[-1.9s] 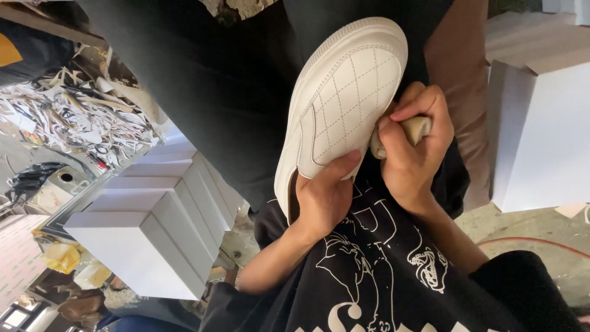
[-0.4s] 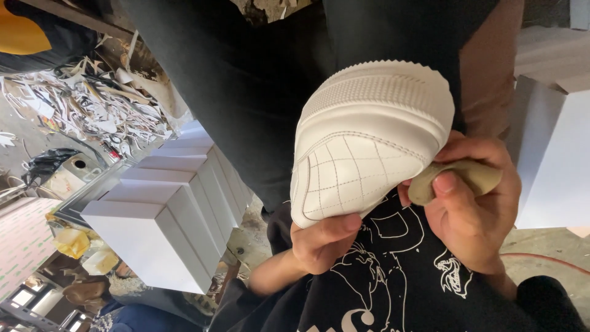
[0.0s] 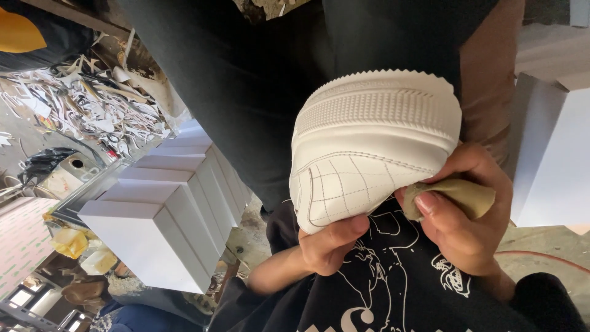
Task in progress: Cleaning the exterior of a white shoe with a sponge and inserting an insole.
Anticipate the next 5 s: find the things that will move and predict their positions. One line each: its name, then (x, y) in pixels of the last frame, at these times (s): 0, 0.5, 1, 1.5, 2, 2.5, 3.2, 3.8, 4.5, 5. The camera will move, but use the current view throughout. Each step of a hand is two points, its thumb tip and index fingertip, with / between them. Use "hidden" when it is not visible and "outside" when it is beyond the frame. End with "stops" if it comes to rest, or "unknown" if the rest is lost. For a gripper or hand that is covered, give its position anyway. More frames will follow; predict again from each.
white quilted slip-on shoe: (369, 148) (372, 147) (369, 144) (380, 119) (378, 100) (374, 102) (377, 100) (375, 93) (369, 97) (380, 94)
folded tan sponge: (452, 197) (450, 193) (440, 173) (445, 138) (448, 140) (438, 135) (448, 134) (472, 131) (431, 130) (436, 137)
left hand: (361, 222)/(360, 203) (364, 218)/(362, 212) (366, 207)/(369, 215) (391, 169)/(405, 161) (369, 169)/(357, 121) (373, 161)/(378, 127) (374, 165)/(376, 125) (371, 158)/(358, 105) (365, 145)/(352, 96) (361, 154)/(360, 101)
right hand: (422, 198)/(431, 181) (418, 187)/(429, 156) (408, 169)/(422, 177) (417, 132)/(420, 157) (425, 134)/(418, 129) (410, 128)/(414, 128) (408, 127)/(411, 124) (451, 124)/(450, 113) (409, 120)/(427, 123) (420, 119)/(432, 125)

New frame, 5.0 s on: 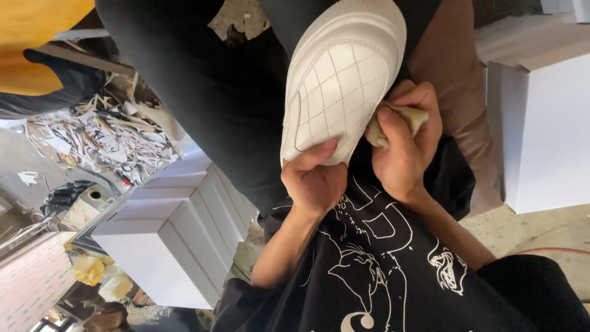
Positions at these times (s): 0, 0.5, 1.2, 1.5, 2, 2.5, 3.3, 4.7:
white quilted slip-on shoe: (341, 88) (340, 81) (340, 83) (329, 82) (324, 82) (314, 41) (317, 0) (317, 9)
folded tan sponge: (401, 122) (396, 122) (412, 119) (389, 112) (430, 93) (407, 75) (389, 49) (376, 45)
left hand: (333, 145)/(324, 97) (338, 142)/(327, 88) (332, 140)/(320, 91) (329, 131)/(318, 87) (321, 141)/(314, 88) (316, 103)/(300, 55) (328, 47)/(311, 9) (327, 53)/(315, 23)
right hand: (384, 107)/(396, 111) (380, 102)/(394, 109) (400, 99)/(406, 109) (373, 94)/(386, 103) (413, 93)/(427, 75) (379, 70)/(399, 53) (371, 28)/(380, 19) (353, 32)/(373, 33)

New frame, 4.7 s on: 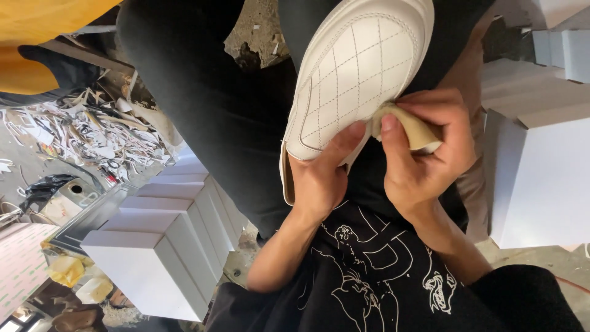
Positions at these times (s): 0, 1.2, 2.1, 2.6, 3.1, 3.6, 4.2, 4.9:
white quilted slip-on shoe: (355, 83) (351, 82) (362, 105) (326, 137) (258, 195) (258, 185) (268, 174) (255, 181)
folded tan sponge: (408, 126) (411, 116) (444, 142) (516, 84) (352, 169) (357, 162) (338, 187) (306, 172)
left hand: (360, 124)/(350, 93) (361, 128)/(345, 85) (353, 192)/(353, 120) (249, 202)/(325, 129) (261, 279)/(292, 179) (330, 232)/(290, 185) (325, 206)/(295, 192) (307, 192)/(295, 194)
right hand: (389, 113)/(406, 113) (398, 104)/(416, 103) (419, 124)/(438, 113) (507, 66)/(538, 68) (333, 143)/(338, 145) (320, 151)/(340, 132) (310, 184)/(322, 163) (281, 169)/(292, 156)

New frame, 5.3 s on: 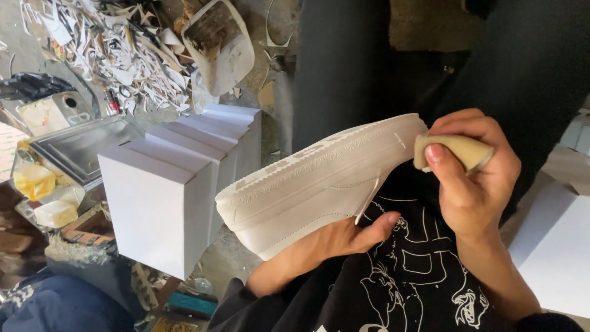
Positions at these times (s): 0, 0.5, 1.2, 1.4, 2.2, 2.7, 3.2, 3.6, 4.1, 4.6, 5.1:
white quilted slip-on shoe: (318, 183) (318, 169) (330, 173) (328, 175) (329, 164) (334, 155) (357, 133) (345, 113) (341, 109) (338, 142) (338, 145)
folded tan sponge: (454, 151) (434, 150) (407, 190) (392, 204) (486, 143) (377, 193) (376, 180) (402, 125) (416, 122) (458, 126) (441, 111)
left hand: (387, 225)/(396, 224) (349, 195)/(358, 161) (378, 195)/(376, 153) (407, 248)/(415, 191) (393, 256)/(359, 155) (374, 258)/(381, 173) (277, 173)/(351, 130) (249, 133)/(329, 101) (238, 119)/(319, 95) (379, 196)/(365, 152) (398, 222)/(376, 144)
right hand: (432, 144)/(438, 139) (412, 142)/(423, 137) (386, 178)/(396, 177) (368, 202)/(374, 198) (461, 129)/(475, 132) (359, 174)/(368, 173) (380, 178)/(373, 154) (399, 111)/(395, 109) (400, 103)/(418, 109) (432, 103)/(448, 111) (423, 88)/(429, 91)

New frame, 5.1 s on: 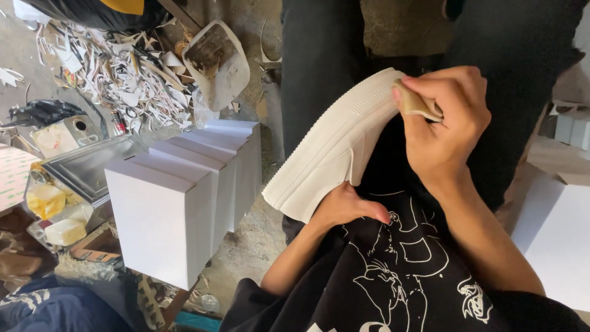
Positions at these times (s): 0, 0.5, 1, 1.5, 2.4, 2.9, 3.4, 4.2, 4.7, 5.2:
white quilted slip-on shoe: (332, 146) (326, 148) (368, 151) (363, 141) (354, 168) (358, 163) (357, 159) (426, 112) (432, 131) (441, 138)
folded tan sponge: (418, 102) (356, 170) (521, 214) (379, 161) (341, 146) (343, 119) (357, 157) (479, 203) (464, 182) (495, 199)
left hand: (392, 214)/(369, 143) (394, 221)/(374, 139) (400, 204)/(406, 189) (413, 207)/(405, 205) (361, 172)/(351, 124) (374, 178)/(359, 115) (372, 193)/(358, 126) (421, 171)/(418, 159) (432, 173)/(411, 179) (448, 188)/(450, 180)
right hand: (399, 83)/(405, 85) (355, 148)/(338, 147) (490, 209)/(489, 189) (391, 147)/(366, 146) (360, 134)/(329, 133) (361, 102)/(331, 104) (360, 151)/(349, 142) (458, 188)/(472, 173) (442, 151)/(455, 150) (463, 164)/(481, 162)

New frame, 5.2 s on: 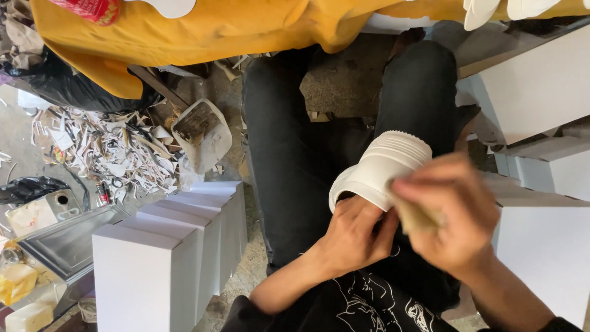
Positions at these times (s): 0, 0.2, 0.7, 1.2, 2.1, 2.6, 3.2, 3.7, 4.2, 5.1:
white quilted slip-on shoe: (380, 173) (387, 171) (388, 174) (346, 210) (340, 197) (345, 198) (339, 199) (344, 194) (350, 192) (346, 192)
folded tan sponge: (415, 210) (452, 183) (451, 177) (372, 226) (339, 258) (384, 179) (371, 177) (388, 171) (350, 206) (373, 205)
left hand: (393, 211)/(392, 205) (406, 207)/(398, 211) (394, 210)/(392, 222) (352, 288)/(328, 257) (285, 264)/(309, 255) (305, 250)/(317, 260) (294, 240)/(299, 260) (357, 231)/(321, 233) (350, 248)/(340, 221) (357, 267)/(347, 196)
right hand: (390, 188)/(399, 184) (432, 158)/(439, 157) (436, 153)/(436, 157) (352, 231)/(355, 215) (324, 249)/(318, 246) (368, 172)/(372, 169) (366, 171)/(368, 168) (375, 167)/(380, 161) (338, 198)/(336, 194) (362, 195)/(366, 191)

